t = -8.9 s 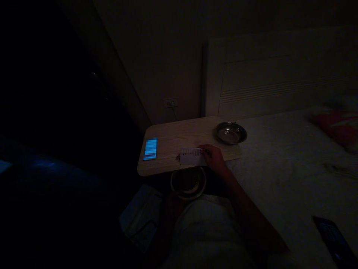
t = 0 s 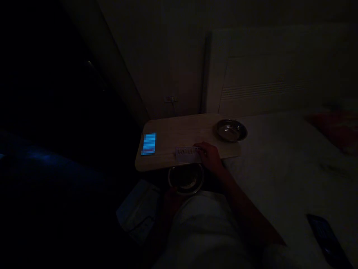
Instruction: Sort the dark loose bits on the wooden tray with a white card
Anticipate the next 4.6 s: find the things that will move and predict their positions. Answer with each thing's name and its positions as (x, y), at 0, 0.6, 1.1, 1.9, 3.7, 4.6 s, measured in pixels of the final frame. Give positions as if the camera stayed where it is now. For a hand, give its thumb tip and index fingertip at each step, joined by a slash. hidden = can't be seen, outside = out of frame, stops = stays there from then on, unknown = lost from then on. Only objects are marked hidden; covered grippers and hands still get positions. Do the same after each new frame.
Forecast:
white card with dark markings: (187, 155) (189, 155) (187, 157) (187, 155) (187, 158) (202, 151)
right hand: (197, 150)/(192, 147) (198, 149)/(192, 147) (198, 151)/(192, 149) (198, 150)/(192, 148) (198, 153)/(194, 150) (212, 147)/(209, 143)

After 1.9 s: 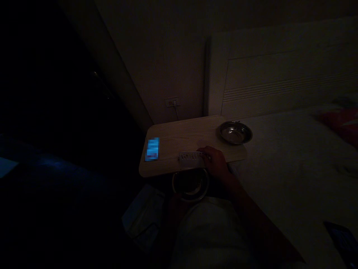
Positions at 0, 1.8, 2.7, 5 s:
white card with dark markings: (191, 159) (191, 163) (206, 155) (203, 149)
right hand: (202, 154)/(196, 152) (202, 158)/(197, 154) (216, 150)/(213, 147) (213, 145)/(208, 142)

